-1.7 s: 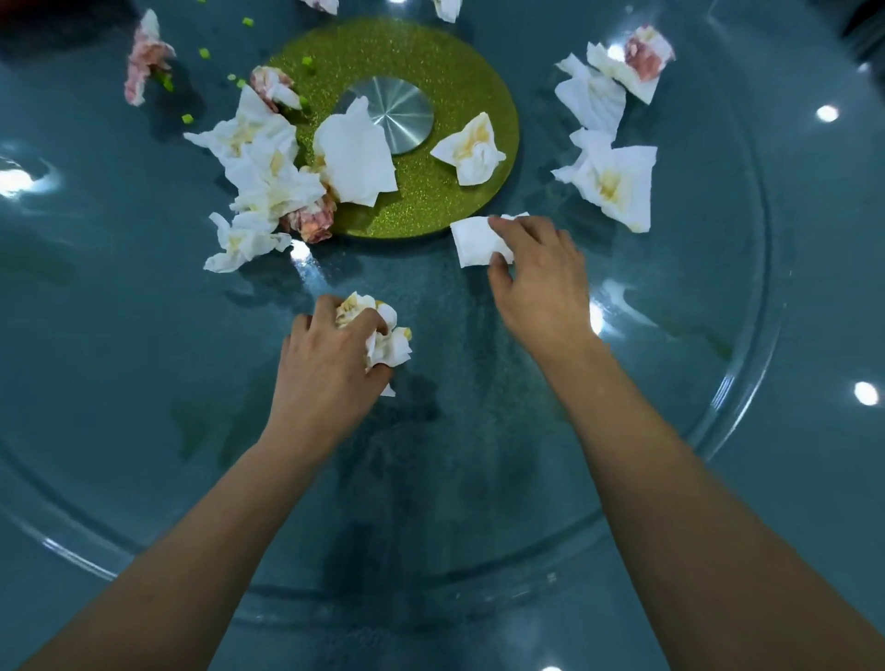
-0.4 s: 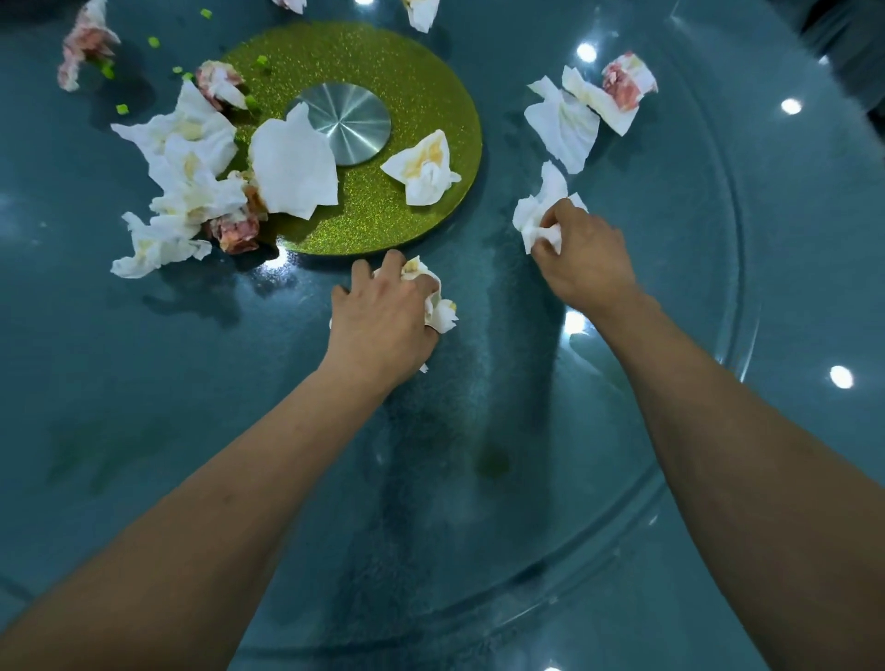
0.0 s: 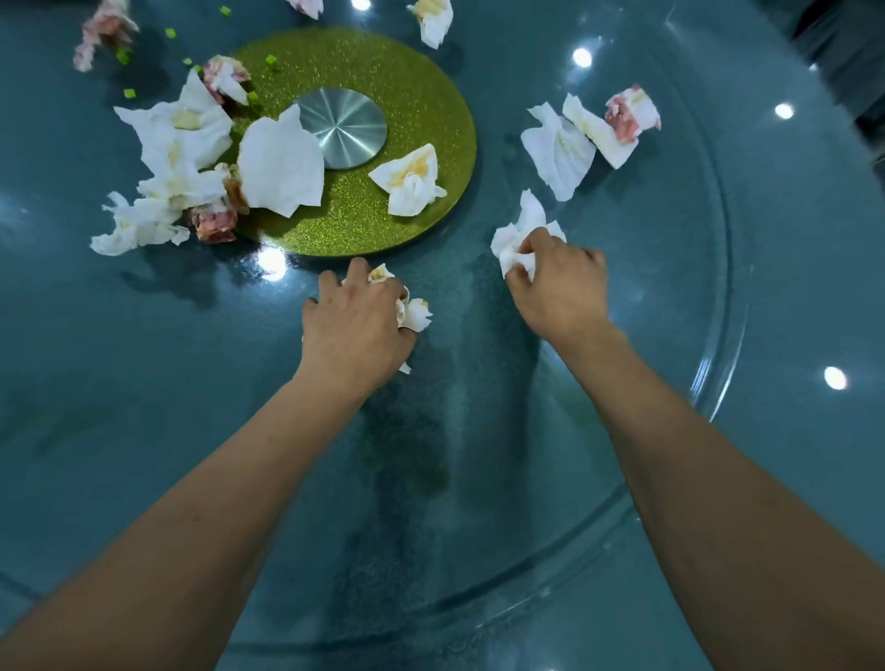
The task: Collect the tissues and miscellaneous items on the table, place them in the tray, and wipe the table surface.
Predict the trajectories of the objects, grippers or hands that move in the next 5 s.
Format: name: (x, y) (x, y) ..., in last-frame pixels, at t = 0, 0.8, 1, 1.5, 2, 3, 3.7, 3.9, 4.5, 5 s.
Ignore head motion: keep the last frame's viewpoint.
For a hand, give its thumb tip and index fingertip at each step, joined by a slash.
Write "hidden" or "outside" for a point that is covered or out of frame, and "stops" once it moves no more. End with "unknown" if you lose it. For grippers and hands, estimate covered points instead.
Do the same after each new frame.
yellow-stained tissue wad: (404, 307) (401, 332) (394, 333) (372, 341) (321, 337) (284, 232) (360, 285) (366, 297) (381, 374) (434, 524)
white tissue wad: (523, 238) (573, 255) (609, 248) (538, 305) (414, 368) (464, 231) (492, 233) (536, 248) (531, 349) (592, 508)
white tissue with orange stain: (409, 180) (409, 180) (409, 180) (409, 180) (409, 180) (264, 193) (344, 242) (352, 253) (368, 335) (443, 507)
left hand: (407, 323)/(395, 290) (409, 350)/(398, 318) (400, 353)/(391, 318) (381, 362)/(368, 327) (329, 355)/(313, 292) (298, 263)/(280, 215) (364, 315)/(349, 265) (370, 327)/(355, 277) (386, 402)/(371, 341) (430, 553)/(433, 481)
right hand: (521, 262)/(530, 255) (572, 247)/(582, 230) (595, 246)/(606, 236) (561, 319)/(570, 297) (427, 378)/(430, 342) (477, 248)/(480, 200) (496, 243)/(524, 170) (542, 263)/(589, 205) (544, 351)/(554, 327) (604, 504)/(625, 467)

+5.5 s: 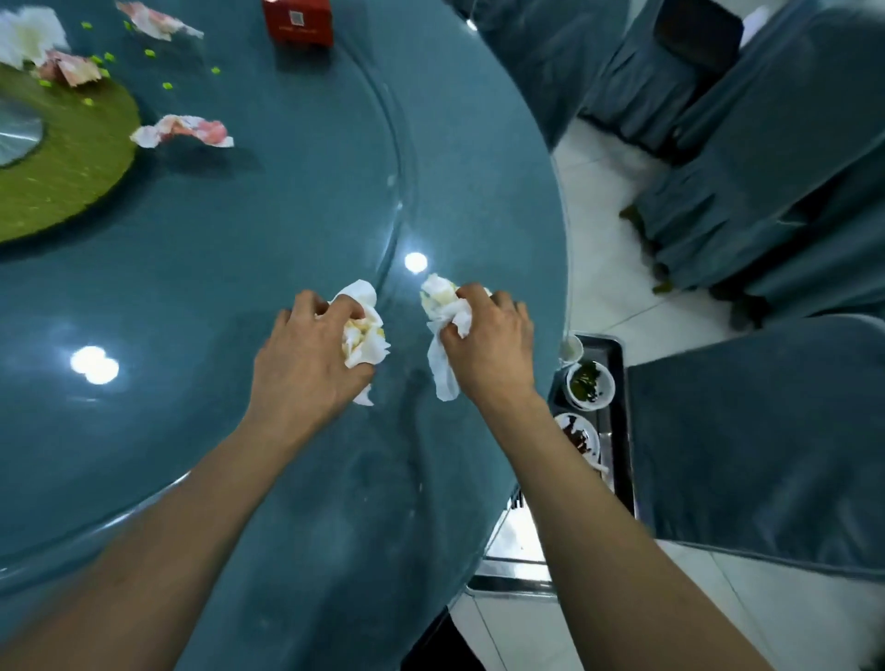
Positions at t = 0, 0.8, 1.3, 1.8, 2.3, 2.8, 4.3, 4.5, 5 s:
yellow-stained tissue wad: (361, 332) (576, 417) (568, 499) (552, 508) (557, 498) (548, 530) stops
white tissue wad: (445, 325) (649, 439) (637, 509) (602, 508) (614, 501) (627, 505) hidden hidden hidden
white tissue with orange stain: (358, 293) (624, 395) (601, 476) (574, 489) (579, 485) hidden hidden hidden hidden
glass turntable with gold centre: (7, 131) (7, 131) (7, 131) (7, 131) (7, 131) (7, 131) (7, 131) outside outside
left hand: (366, 362)/(357, 316) (608, 461)/(608, 415) (595, 531)/(597, 494) (575, 533)/(570, 502) (596, 547)/(573, 499) (605, 517)/(592, 481) (336, 462)/(297, 415) (287, 466)/(236, 421) (250, 503)/(200, 447)
right hand: (450, 323)/(461, 299) (646, 449)/(656, 426) (636, 523)/(641, 502) (601, 518)/(609, 501) (606, 520)/(615, 498) (635, 500)/(634, 478) (408, 400)/(397, 364) (373, 404)/(361, 368) (305, 376)/(298, 340)

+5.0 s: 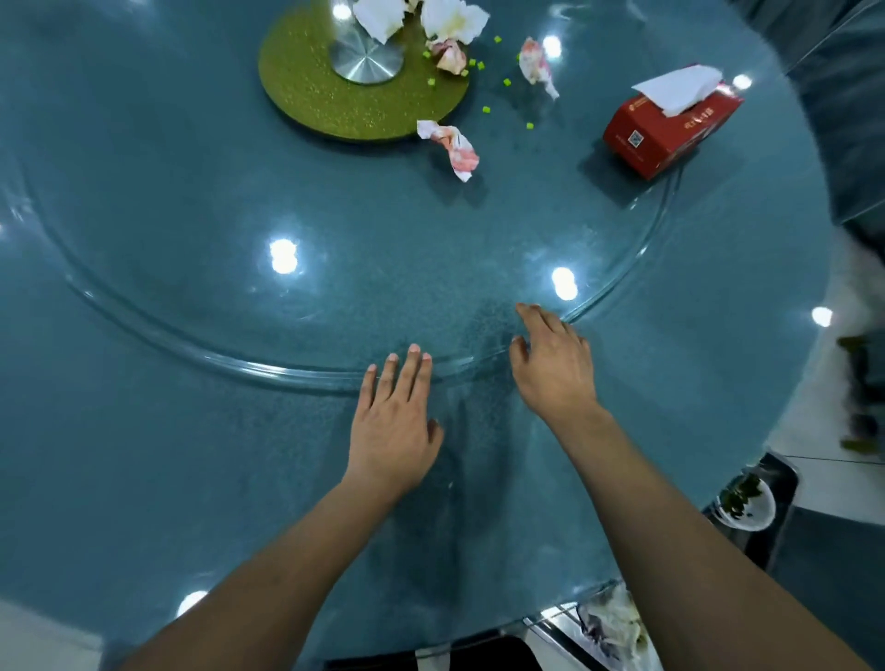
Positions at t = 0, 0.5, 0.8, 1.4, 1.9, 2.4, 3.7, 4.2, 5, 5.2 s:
twisted pink-stained tissue: (451, 147) (451, 147) (451, 147) (451, 147) (362, 145) (352, 181) (453, 219) (418, 217) (429, 144) (429, 144)
crumpled pink-stained tissue: (536, 65) (536, 65) (536, 65) (536, 65) (536, 65) (492, 140) (504, 158) (505, 156) (496, 143) (490, 133)
left hand: (434, 415)/(419, 350) (387, 383)/(365, 367) (403, 337)/(389, 310) (398, 233)/(390, 198) (377, 187)/(377, 150) (344, 184)/(333, 170) (453, 202)/(438, 195) (418, 206)/(399, 203) (421, 134)/(407, 117) (423, 133)/(409, 118)
right hand: (521, 337)/(525, 304) (497, 305)/(501, 274) (506, 273)/(507, 247) (479, 245)/(481, 229) (467, 174)/(469, 170) (498, 157)/(499, 119) (515, 156)/(508, 155) (513, 148)/(504, 152) (502, 145)/(492, 130) (496, 141)/(487, 120)

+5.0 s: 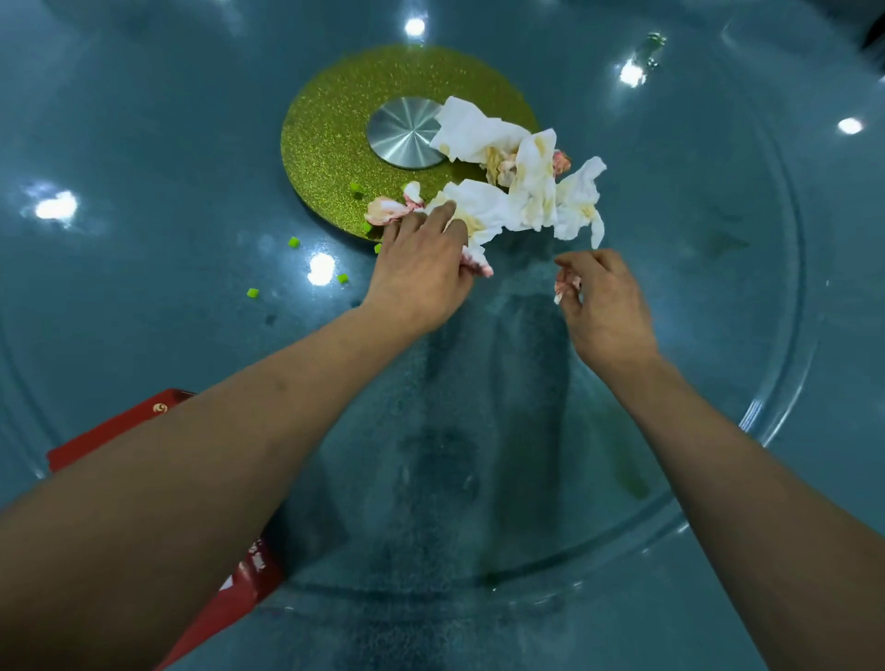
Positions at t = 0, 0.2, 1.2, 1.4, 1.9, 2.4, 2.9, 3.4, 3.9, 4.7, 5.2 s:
twisted pink-stained tissue: (476, 261) (476, 253) (415, 249) (399, 214) (372, 194) (378, 218) (393, 279) (421, 315) (427, 326) (480, 435) (607, 537)
crumpled pink-stained tissue: (566, 284) (558, 269) (470, 223) (457, 223) (437, 227) (416, 228) (404, 231) (402, 256) (433, 287) hidden hidden
bunch of stained white tissues: (523, 177) (523, 177) (460, 190) (448, 193) (436, 204) (425, 209) (405, 236) (404, 257) (432, 286) (502, 407) (666, 574)
left hand: (465, 265)/(451, 234) (468, 257)/(454, 229) (418, 257)/(407, 227) (398, 223)/(384, 200) (360, 198)/(345, 192) (372, 224)/(361, 210) (394, 290)/(386, 271) (440, 327)/(395, 271) (426, 326)/(411, 293) (498, 432)/(476, 363) (608, 529)/(610, 456)
right hand: (573, 286)/(561, 260) (565, 279)/(557, 248) (467, 242)/(469, 225) (456, 243)/(459, 233) (441, 250)/(434, 174) (427, 245)/(448, 136) (407, 252)/(425, 205) (406, 262)/(411, 243) (440, 296)/(437, 280) (493, 408)/(499, 362) (608, 558)/(625, 482)

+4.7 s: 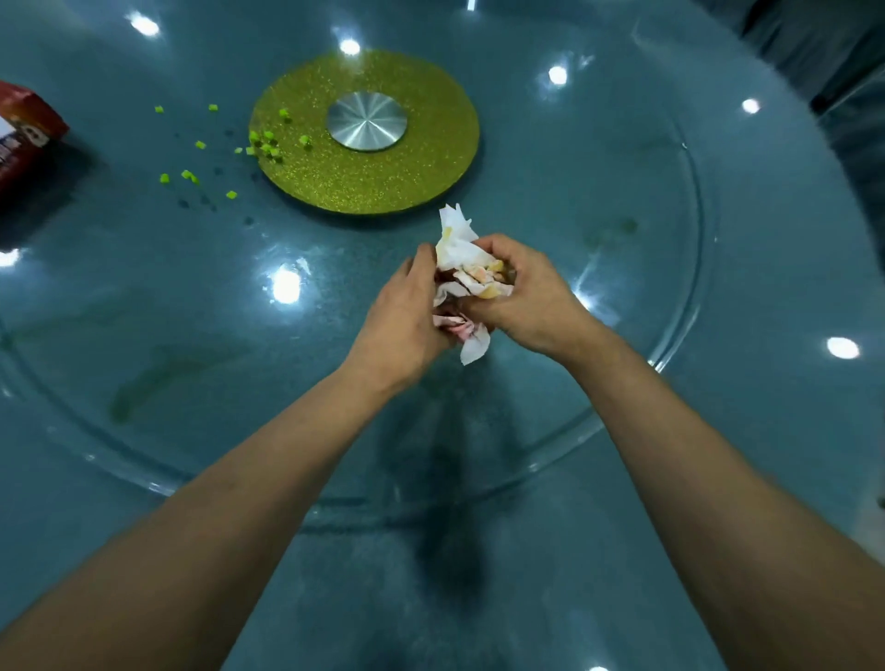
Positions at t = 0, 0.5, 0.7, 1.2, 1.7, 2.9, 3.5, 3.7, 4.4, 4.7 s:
twisted pink-stained tissue: (456, 327) (554, 368) (610, 406) (800, 579) outside outside hidden hidden hidden hidden
bunch of stained white tissues: (467, 279) (571, 342) (630, 382) (801, 552) outside outside outside outside outside outside
left hand: (471, 331)/(446, 278) (563, 382)/(557, 328) (623, 440)/(639, 358) (805, 612)/(838, 561) outside outside outside outside outside outside
right hand: (463, 306)/(463, 271) (564, 395)/(568, 339) (623, 427)/(631, 371) (806, 612)/(873, 571) outside outside outside outside outside outside

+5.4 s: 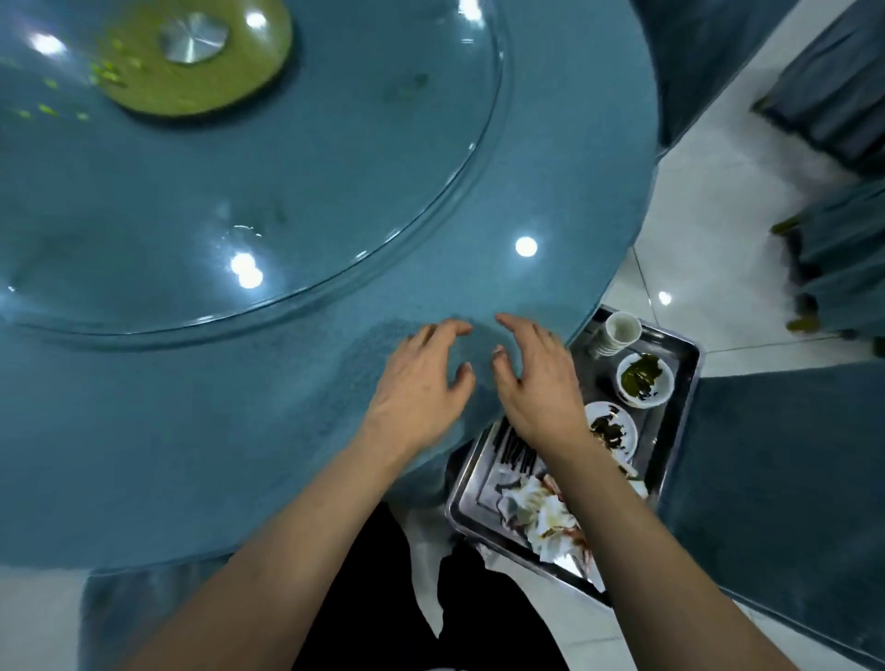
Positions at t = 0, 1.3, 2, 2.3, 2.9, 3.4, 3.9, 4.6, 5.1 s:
glass turntable with gold centre: (192, 37) (192, 37) (178, 34) stops
small green cube: (83, 116) (83, 116) (83, 116) (83, 116) (83, 116) (83, 116) (83, 116) (139, 118) (76, 131)
left hand: (460, 364)/(460, 329) (180, 334)/(170, 297) (211, 328)/(210, 293) (184, 309)/(189, 283) (142, 274)/(146, 256) (129, 228)/(130, 212) (130, 190)/(131, 175) (86, 181)/(121, 172) (95, 175)/(127, 164)
right hand: (494, 352)/(496, 318) (283, 318)/(273, 270) (328, 270)/(337, 247) (292, 266)/(295, 240) (271, 245)/(274, 221) (308, 215)/(311, 208) (290, 159)/(295, 165) (177, 131)/(173, 123) (123, 156)/(117, 149)

